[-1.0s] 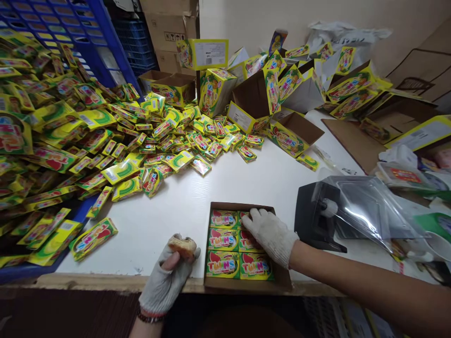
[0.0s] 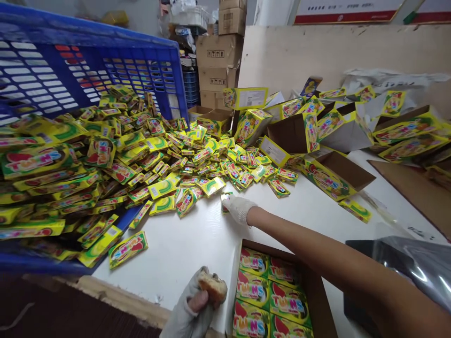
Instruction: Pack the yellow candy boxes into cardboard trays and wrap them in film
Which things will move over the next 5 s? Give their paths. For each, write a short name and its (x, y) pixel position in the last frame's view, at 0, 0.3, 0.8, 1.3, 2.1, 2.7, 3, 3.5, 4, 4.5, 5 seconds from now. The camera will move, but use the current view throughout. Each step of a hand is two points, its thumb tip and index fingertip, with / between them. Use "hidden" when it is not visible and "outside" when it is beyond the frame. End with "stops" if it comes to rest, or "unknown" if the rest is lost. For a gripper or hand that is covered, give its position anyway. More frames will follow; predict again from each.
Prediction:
yellow candy box: (227, 202) (226, 204) (260, 247) (247, 324) stops
yellow candy box: hidden hidden hidden hidden (251, 190) (249, 287) stops
yellow candy box: hidden hidden hidden hidden (242, 186) (242, 186) (236, 184) (255, 204) (247, 262) (250, 258) (250, 258)
right hand: (236, 213)/(225, 205) (236, 213)/(227, 211) (263, 262)/(264, 245) (257, 316)/(251, 306) (254, 201)/(255, 189) (251, 262)/(250, 263) (237, 187)/(236, 182) (253, 207)/(255, 197) (251, 271)/(237, 261) (250, 323)/(243, 266) (218, 196)/(211, 189)

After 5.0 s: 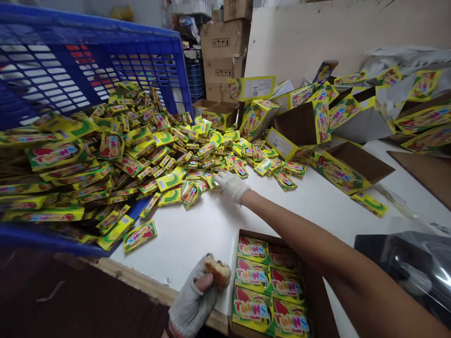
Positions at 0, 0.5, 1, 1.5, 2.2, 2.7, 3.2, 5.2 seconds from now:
piece of bread: (218, 271) (218, 266) (217, 266) (216, 264) (212, 262) (214, 260) (216, 257) (219, 263)
yellow candy box: (214, 179) (298, 284) (294, 325) (298, 327) stops
yellow candy box: (285, 181) (285, 181) (285, 181) (280, 178) (285, 283) (294, 289) stops
yellow candy box: (369, 204) (369, 204) (369, 204) (369, 204) (369, 204) (365, 193) (296, 209) (290, 263)
yellow candy box: hidden hidden (295, 167) (295, 167) (295, 167) (295, 167) (295, 167) (270, 185)
left hand: (211, 274)/(214, 268) (213, 273)/(214, 259) (213, 270)/(212, 261) (212, 268)/(214, 258) (210, 264)/(208, 255) unknown
right hand: (223, 188)/(216, 181) (296, 268)/(288, 269) outside/(291, 307) (280, 187)/(280, 181) (296, 302)/(288, 290) (350, 194)/(357, 192) (312, 212)/(309, 202) (278, 193)/(275, 187)

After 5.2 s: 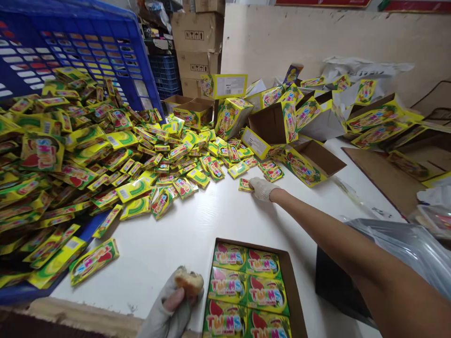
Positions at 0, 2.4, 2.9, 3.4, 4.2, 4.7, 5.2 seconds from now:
piece of bread: (189, 282) hidden hidden (169, 309) (169, 278) stops
yellow candy box: (246, 185) (227, 328) stops
yellow candy box: hidden (228, 219) (241, 237) (225, 283) stops
yellow candy box: hidden hidden hidden hidden (212, 201) (204, 197) (222, 255)
right hand: (253, 192)/(251, 186) (237, 211)/(237, 196) (245, 251)/(235, 226) (229, 283)/(225, 281) (221, 200)/(220, 190) (204, 211)/(208, 190) (233, 274)/(222, 262)

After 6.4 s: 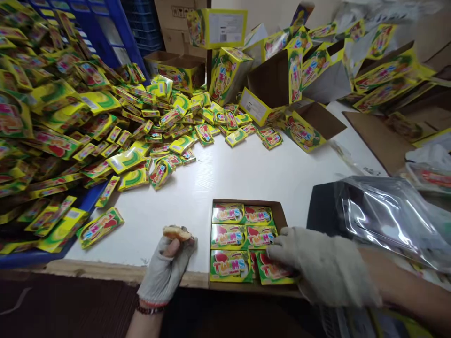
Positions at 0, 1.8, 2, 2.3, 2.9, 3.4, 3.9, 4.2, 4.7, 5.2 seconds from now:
piece of bread: (177, 234) (185, 243) (181, 245) (178, 246) (180, 243) stops
yellow candy box: hidden (198, 166) (200, 170) (204, 163) (248, 238) (262, 225) (261, 238) (265, 240) stops
yellow candy box: hidden (197, 189) (195, 199) (195, 199) (195, 199) (195, 199) (195, 199) (192, 196) (236, 207) (268, 212)
yellow candy box: hidden (182, 199) (179, 211) stops
yellow candy box: hidden (198, 212) (195, 222) stops
left hand: (178, 238)/(176, 229) (178, 249)/(185, 243) (178, 251)/(186, 244) (178, 255)/(180, 242) (179, 252)/(180, 239) stops

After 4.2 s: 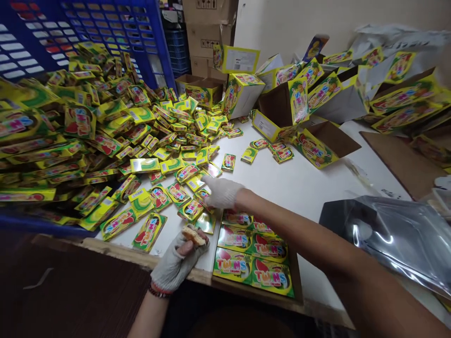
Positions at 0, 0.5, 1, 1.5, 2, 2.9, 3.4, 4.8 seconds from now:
piece of bread: (194, 236) (192, 236) (191, 235) (193, 235) (188, 254) (186, 268) (187, 268) (192, 264)
yellow candy box: (204, 197) (243, 209) (274, 221) (263, 223) (265, 223) stops
yellow candy box: (191, 208) (191, 208) (191, 208) (191, 208) (191, 208) (234, 257) hidden (229, 265)
yellow candy box: (205, 222) (205, 222) (205, 222) (205, 222) (205, 222) (205, 222) (205, 222) (237, 239)
left hand: (191, 241)/(193, 232) (190, 240)/(192, 230) (190, 240)/(192, 231) (191, 239)/(194, 232) (186, 262)/(192, 252) (182, 277)/(190, 263) (181, 278)/(190, 265) (184, 274)/(193, 263)
right hand: (207, 201)/(203, 187) (249, 196)/(253, 196) (286, 216)/(287, 214) (278, 231)/(276, 234) (244, 220)/(242, 220) (259, 273)/(241, 246) unknown

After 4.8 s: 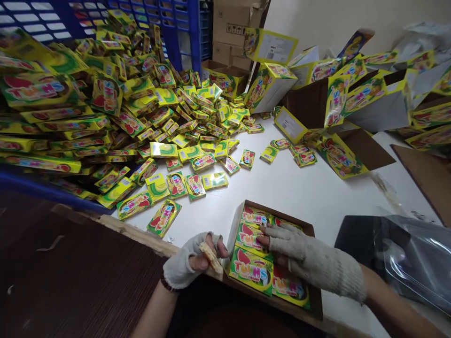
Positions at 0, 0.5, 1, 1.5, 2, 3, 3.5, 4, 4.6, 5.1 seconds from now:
piece of bread: (211, 257) (208, 255) (212, 253) (211, 253) (212, 255) (213, 247) (212, 244) (204, 235) stops
yellow candy box: (214, 180) (207, 178) (257, 216) (253, 215) (252, 211) (249, 199) stops
yellow candy box: (195, 186) (195, 186) (195, 186) (195, 186) (190, 188) (289, 281) (285, 269) (296, 251) stops
yellow candy box: (247, 159) (247, 159) (247, 159) (247, 159) (247, 159) (247, 159) (247, 159) (243, 159) (277, 202) (271, 211)
left hand: (205, 266)/(211, 256) (204, 263)/(210, 252) (207, 261)/(213, 252) (208, 260)/(213, 250) (206, 263)/(211, 254) (211, 252)/(214, 246) (208, 246)/(212, 242) (203, 238)/(206, 237) stops
right hand: (279, 252)/(256, 237) (209, 187)/(198, 170) (284, 226)/(270, 211) (256, 257)/(250, 222) (197, 198)/(188, 185) (292, 299)/(275, 264) (261, 299)/(248, 260) (245, 162)/(244, 148) (283, 207)/(272, 192) (267, 242)/(266, 232)

